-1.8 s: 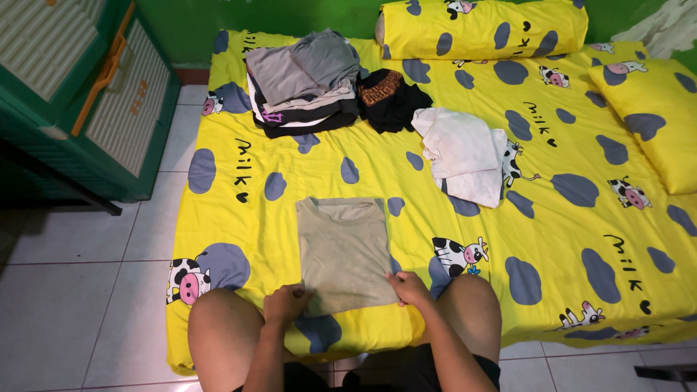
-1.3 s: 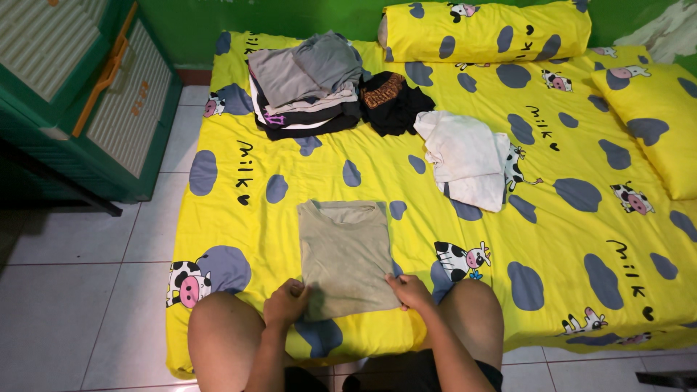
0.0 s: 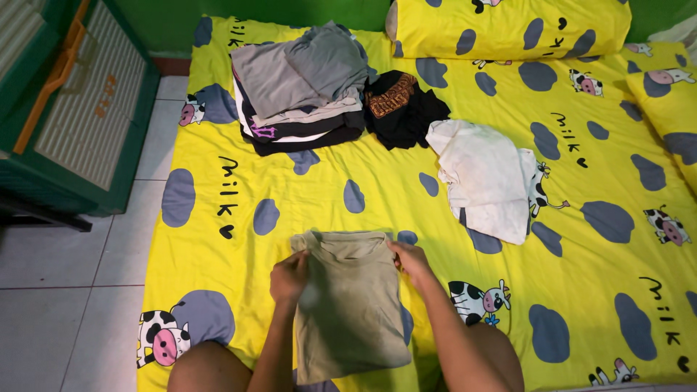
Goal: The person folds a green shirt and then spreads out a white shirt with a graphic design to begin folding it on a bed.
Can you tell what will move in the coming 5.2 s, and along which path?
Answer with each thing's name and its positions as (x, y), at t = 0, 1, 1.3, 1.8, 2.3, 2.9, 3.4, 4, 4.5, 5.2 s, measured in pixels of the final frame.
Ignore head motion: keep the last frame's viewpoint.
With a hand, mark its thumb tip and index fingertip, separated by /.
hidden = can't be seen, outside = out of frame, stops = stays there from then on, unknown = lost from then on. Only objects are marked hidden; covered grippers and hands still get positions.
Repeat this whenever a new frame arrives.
left hand: (306, 254)/(302, 254) (302, 246)/(301, 251) (303, 243)/(301, 246) (298, 243)/(293, 244) (303, 267)/(284, 269) (303, 303)/(298, 313) (310, 330)/(292, 329) (306, 331)/(304, 333) (310, 344)/(300, 338) (307, 358)/(301, 352)
right hand: (388, 244)/(388, 250) (393, 241)/(394, 241) (390, 242)/(391, 245) (388, 240)/(393, 246) (392, 255)/(394, 271) (391, 282)/(400, 296) (386, 306)/(396, 320) (387, 317)/(398, 329) (391, 334)/(397, 341) (401, 355)/(404, 348)

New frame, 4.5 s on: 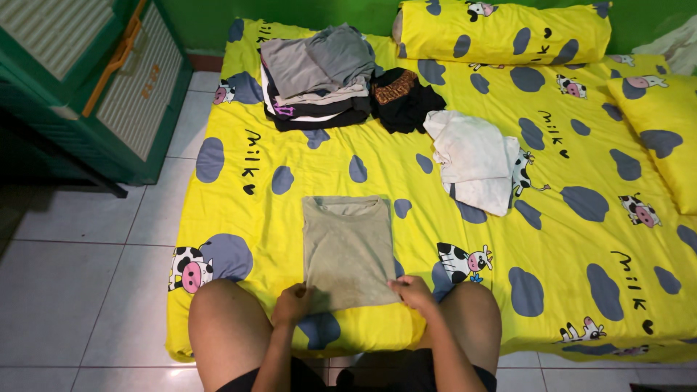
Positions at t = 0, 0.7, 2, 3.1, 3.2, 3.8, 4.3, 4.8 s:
left hand: (314, 286)/(306, 284) (311, 298)/(306, 296) (310, 215)/(307, 214) (375, 315)/(377, 297) (369, 315)/(373, 305) (350, 326)/(349, 308) (311, 311)/(295, 302) (308, 313)/(305, 311)
right hand: (384, 279)/(390, 288) (392, 300)/(395, 296) (385, 216)/(389, 218) (389, 256)/(393, 261) (391, 256)/(395, 261) (389, 291)/(392, 295) (396, 299)/(396, 294) (395, 301)/(395, 301)

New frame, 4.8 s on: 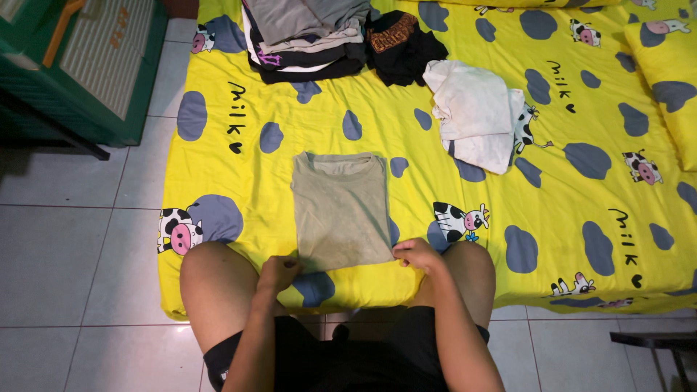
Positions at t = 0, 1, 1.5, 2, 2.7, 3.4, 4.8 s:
left hand: (303, 264)/(300, 262) (301, 264)/(296, 264) (305, 268)/(297, 266) (297, 267)/(295, 264) (306, 237)/(300, 239) (307, 174)/(302, 185) (364, 261)/(361, 255)
right hand: (390, 251)/(389, 251) (395, 252)/(396, 252) (390, 257)/(389, 256) (403, 256)/(406, 257) (391, 223)/(390, 227) (389, 173)/(393, 183) (388, 244)/(393, 248)

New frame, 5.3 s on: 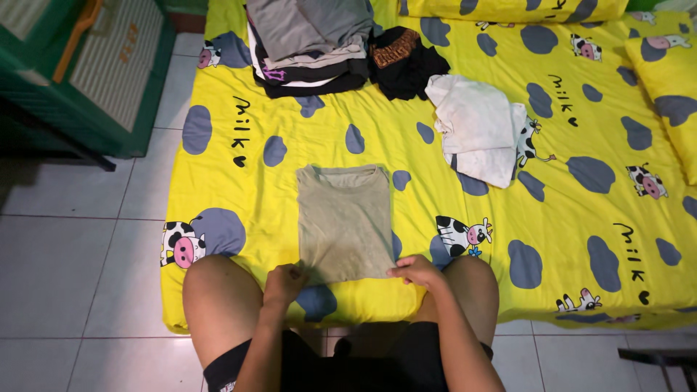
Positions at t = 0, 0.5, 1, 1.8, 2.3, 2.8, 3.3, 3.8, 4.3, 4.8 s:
olive green t-shirt: (345, 224) (344, 223) (347, 222) (347, 219) (367, 188) (499, 146) (522, 212) (513, 222) (524, 220) (524, 224)
left hand: (309, 274)/(300, 273) (314, 265)/(290, 264) (315, 259)/(326, 252) (305, 255)/(315, 255) (309, 181)/(323, 182) (450, 112)/(447, 132) (478, 188)/(473, 196) (463, 207)/(450, 213) (433, 205)/(429, 175) (420, 191)/(418, 163)
right hand: (385, 272)/(393, 267) (382, 261)/(395, 270) (388, 252)/(378, 250) (382, 247)/(380, 249) (421, 183)/(411, 179) (557, 157)/(548, 155) (533, 259)/(521, 264) (485, 283)/(492, 293) (493, 216)/(518, 206) (486, 140)/(496, 153)

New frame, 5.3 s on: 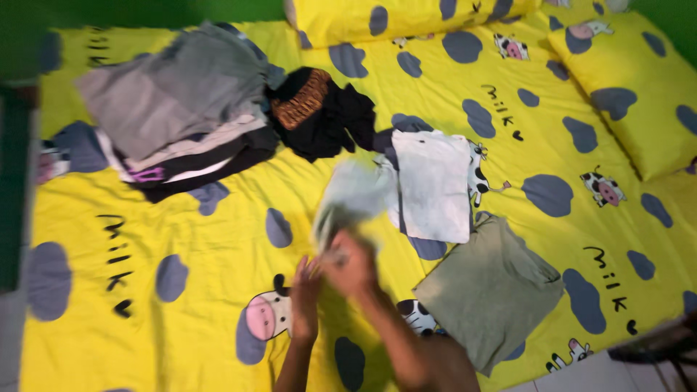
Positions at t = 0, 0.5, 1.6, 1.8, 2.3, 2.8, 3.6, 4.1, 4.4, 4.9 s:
white graphic t-shirt: (348, 205) (290, 351) (280, 351) (283, 357) (286, 369) (292, 368) (290, 367) (293, 378) (291, 373) (288, 379)
left hand: (309, 280)/(311, 257) (286, 388)/(297, 380) outside/(235, 384) outside outside (258, 375)/(237, 359) outside outside/(331, 356) (321, 378)/(320, 355) (251, 382)/(269, 378)
right hand: (323, 257)/(333, 253) (347, 368)/(339, 349) (327, 382)/(326, 354) outside/(334, 373) (323, 381)/(335, 370) (332, 370)/(350, 349) (366, 335)/(358, 335) (354, 359)/(349, 344) (333, 386)/(330, 369) (328, 384)/(330, 377)

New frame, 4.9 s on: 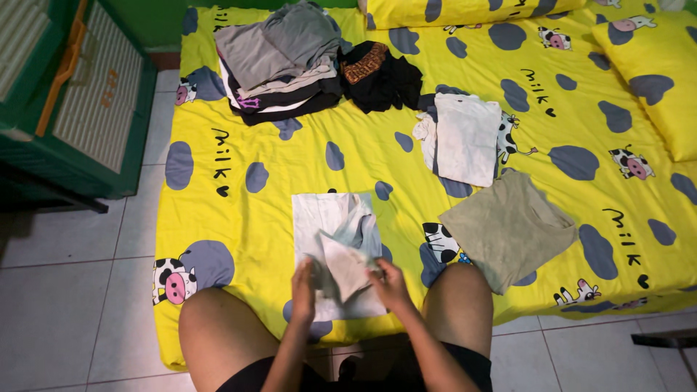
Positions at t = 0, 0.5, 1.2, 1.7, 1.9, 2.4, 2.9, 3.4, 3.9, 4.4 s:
white graphic t-shirt: (339, 253) (341, 254) (344, 251) (384, 245) (396, 220) (395, 179) (410, 184) (336, 170) (326, 185) (329, 223)
left hand: (310, 259)/(320, 265) (354, 314)/(358, 309) (370, 288)/(379, 263) (360, 245)/(366, 214) (337, 204)/(339, 184) (291, 148)/(287, 131) (271, 154)/(209, 117) (260, 36)/(212, 12) (326, 224)/(308, 196) (308, 278)/(286, 252)
right hand: (366, 272)/(367, 269) (385, 269)/(378, 288) (388, 275)/(383, 262) (467, 228)/(454, 220) (482, 206)/(467, 194) (521, 140)/(515, 129) outside (520, 0)/outside (366, 202)/(376, 181) (381, 253)/(396, 229)

